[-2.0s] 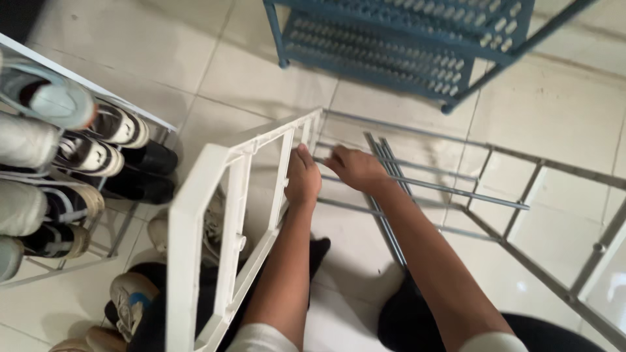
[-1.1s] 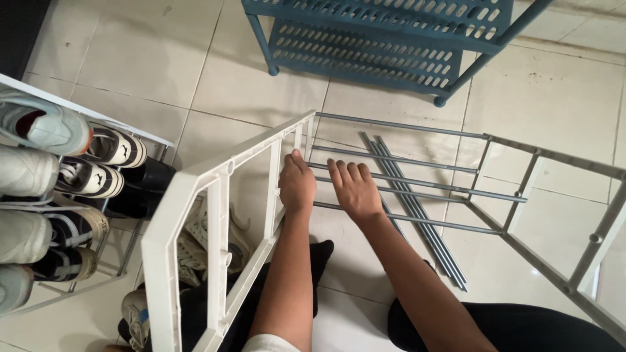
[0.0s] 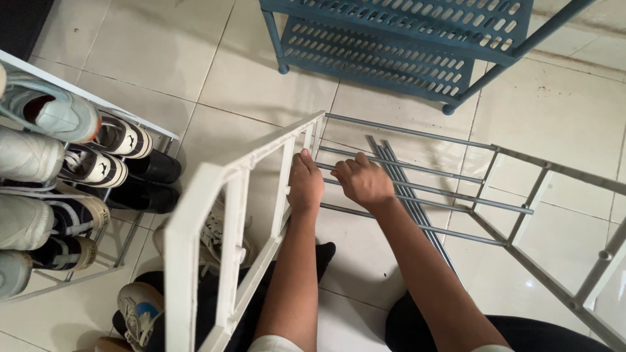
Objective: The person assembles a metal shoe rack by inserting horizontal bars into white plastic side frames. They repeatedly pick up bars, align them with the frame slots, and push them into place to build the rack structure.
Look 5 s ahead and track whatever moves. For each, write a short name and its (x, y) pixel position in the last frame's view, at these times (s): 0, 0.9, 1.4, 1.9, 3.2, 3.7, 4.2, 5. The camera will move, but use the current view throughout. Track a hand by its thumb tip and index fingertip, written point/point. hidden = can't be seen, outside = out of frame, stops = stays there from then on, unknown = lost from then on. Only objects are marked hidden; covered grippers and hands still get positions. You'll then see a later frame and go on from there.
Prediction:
white-sided shoe rack frame: (386, 200) (390, 193) (392, 181) (385, 196) (362, 206) (355, 209) (355, 210) (350, 208)
gray metal bar: (423, 188) (392, 176) (396, 166) (381, 184) (356, 202) (351, 207) (348, 210) (343, 206)
left hand: (304, 149)/(307, 157) (299, 147)/(299, 156) (378, 165)/(352, 142) (487, 203)/(490, 193) (467, 217)/(445, 214) (451, 210)/(444, 215) (446, 205)/(442, 210) (438, 198)/(433, 205)
right hand: (331, 173)/(342, 169) (470, 185)/(491, 185) (507, 196)/(508, 199) (497, 201)/(488, 202) (470, 201)/(465, 211) (472, 196)/(467, 208) (467, 191)/(462, 204) (460, 183)/(457, 194)

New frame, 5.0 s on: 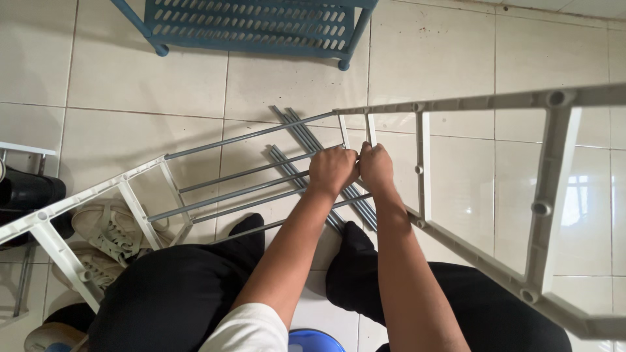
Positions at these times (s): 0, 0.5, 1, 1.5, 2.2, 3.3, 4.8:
white-sided shoe rack frame: (266, 188) (265, 180) (278, 157) (281, 157) (281, 156) (284, 145) (295, 132)
gray metal bar: (258, 188) (255, 180) (280, 150) (282, 149) (281, 150) (286, 139) (297, 120)
left hand: (348, 161)/(345, 169) (347, 155)/(344, 153) (232, 147)/(200, 142) (205, 150)/(157, 161) (219, 146)/(150, 157) (214, 135)/(150, 142) (281, 195)/(266, 166)
right hand: (367, 142)/(369, 153) (356, 139)/(367, 150) (372, 130)/(390, 136) (367, 136)/(388, 141) (374, 134)/(387, 140) (358, 123)/(404, 131) (335, 156)/(346, 138)

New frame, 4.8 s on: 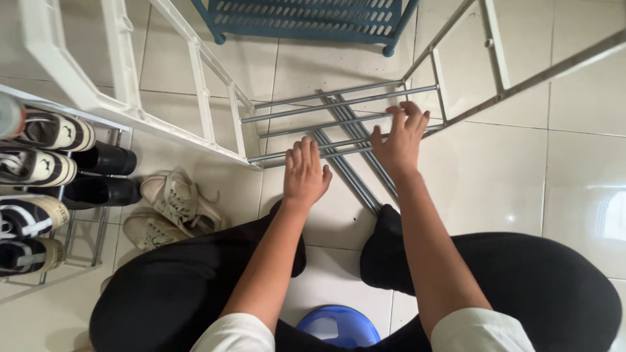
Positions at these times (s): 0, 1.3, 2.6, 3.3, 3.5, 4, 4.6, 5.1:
white-sided shoe rack frame: (337, 115) (321, 119) (321, 119) (321, 119) (321, 119) (321, 119) (321, 119) (317, 136)
gray metal bar: (340, 104) (326, 110) (326, 110) (326, 110) (326, 110) (326, 110) (326, 110) (322, 122)
gray metal bar: hidden hidden (365, 167) (375, 204) (402, 229) (456, 205) (471, 194) (430, 140)
left hand: (325, 169)/(312, 141) (382, 207)/(360, 168) (319, 205)/(316, 191) (320, 196)/(327, 183) (320, 198)/(330, 180) (335, 204)/(333, 171) (311, 151)/(307, 154) (247, 185)/(225, 161)
right hand: (378, 130)/(390, 110) (419, 225)/(418, 213) (387, 220)/(396, 217) (396, 239)/(404, 245) (403, 236)/(420, 244) (468, 205)/(479, 203) (481, 194)/(499, 190) (446, 145)/(464, 100)

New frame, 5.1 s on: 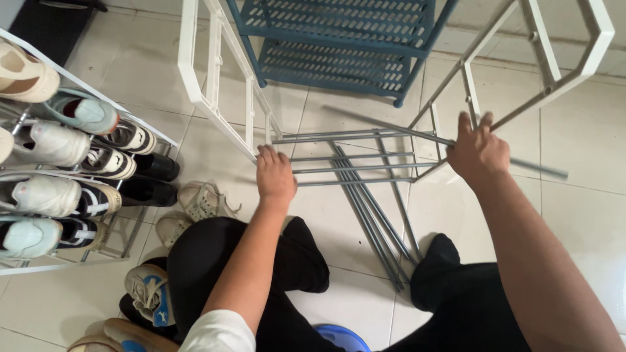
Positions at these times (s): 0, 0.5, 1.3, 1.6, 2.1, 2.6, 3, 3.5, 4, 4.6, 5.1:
white-sided shoe rack frame: (347, 147) (357, 161) (349, 174) (351, 172) (352, 185) (384, 177) (389, 171) (385, 170) (381, 175) stops
gray metal bar: (352, 137) (365, 157) (357, 164) (363, 165) (360, 190) (384, 170) (392, 171) (388, 166) (390, 169) (401, 174) (399, 172)
gray metal bar: (442, 141) (473, 177) (366, 144) (384, 152) (383, 177) (438, 177) (444, 168) (429, 149) (408, 163) (410, 156) (423, 147)
left hand: (290, 175)/(275, 154) (307, 190)/(278, 169) (294, 167)/(262, 146) (293, 154)/(270, 143) (288, 115)/(280, 111) (282, 101)/(278, 87) (269, 99)/(267, 80) (266, 98)/(263, 82) (294, 99)/(280, 88) (290, 108)/(273, 89) (286, 103)/(268, 82)
right hand: (455, 146)/(467, 113) (476, 187)/(481, 178) (382, 152)/(389, 154) (390, 156)/(397, 156) (391, 192)/(395, 195) (436, 184)/(442, 194) (459, 181)/(460, 173) (463, 166)/(460, 165) (400, 161)/(398, 135) (356, 140)/(359, 128) (353, 126)/(354, 118)

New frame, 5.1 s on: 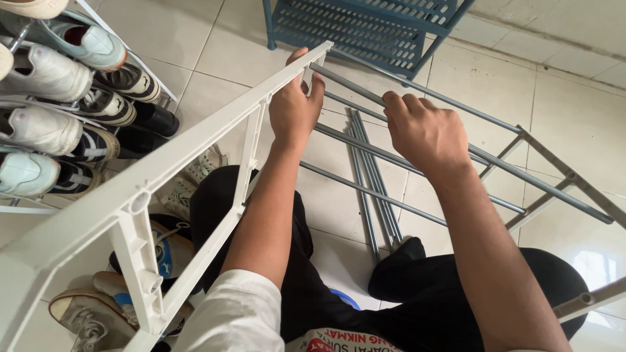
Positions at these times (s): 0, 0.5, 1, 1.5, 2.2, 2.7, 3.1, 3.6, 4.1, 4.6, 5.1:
white-sided shoe rack frame: (391, 168) (391, 168) (391, 169) (389, 171) (377, 170) (394, 167) (384, 169) (385, 170) (381, 172) (394, 171) (396, 171)
gray metal bar: (409, 164) (407, 165) (408, 166) (406, 169) (397, 173) (402, 176) (394, 177) (394, 176) (390, 181) (402, 180) (401, 178)
gray metal bar: (455, 140) (455, 141) (440, 127) (440, 132) (424, 134) (432, 149) (428, 151) (421, 148) (417, 155) (440, 145) (432, 139)
left hand: (318, 74)/(303, 49) (320, 75)/(305, 55) (307, 69)/(302, 50) (306, 73)/(301, 57) (301, 76)/(302, 58) (300, 77)/(301, 53) (301, 75)/(299, 53) (306, 78)/(305, 55) (308, 80)/(308, 60) (327, 78)/(322, 56) (327, 75)/(325, 56)
right hand: (389, 108)/(393, 100) (379, 107)/(395, 110) (378, 102)/(393, 112) (356, 96)/(371, 99) (331, 96)/(338, 80) (332, 87)/(336, 108) (326, 85)/(337, 95) (326, 92)/(335, 84) (330, 82)/(331, 106) (366, 101)/(381, 109) (357, 91)/(366, 92)

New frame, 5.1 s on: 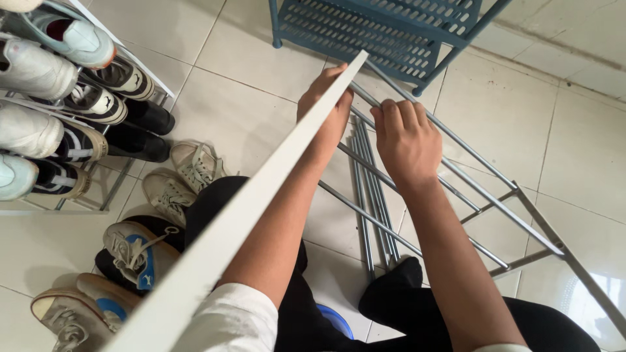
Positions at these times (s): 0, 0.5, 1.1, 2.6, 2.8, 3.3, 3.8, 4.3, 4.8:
white-sided shoe rack frame: (411, 196) (405, 199) (405, 197) (442, 182) (421, 177) (430, 181) (431, 185) (441, 187) (442, 188)
gray metal bar: (416, 203) (412, 206) (413, 202) (453, 193) (412, 180) (423, 185) (423, 186) (433, 192) (432, 193)
gray metal bar: (454, 167) (451, 173) (446, 172) (455, 144) (431, 137) (439, 142) (437, 143) (447, 146) (446, 145)
left hand: (343, 86)/(342, 67) (343, 85)/(342, 68) (340, 88)/(341, 72) (357, 115)/(335, 87) (452, 193)/(466, 167) (589, 207)/(585, 191) (596, 204)/(558, 198) (613, 214)/(575, 195) (598, 207)/(578, 198)
right hand: (375, 108)/(384, 110) (381, 103)/(380, 121) (390, 129)/(402, 136) (571, 201)/(595, 200) (575, 196)/(601, 194) (618, 209)/(607, 195) (619, 204)/(606, 191) outside/(622, 202) (621, 213)/(614, 205)

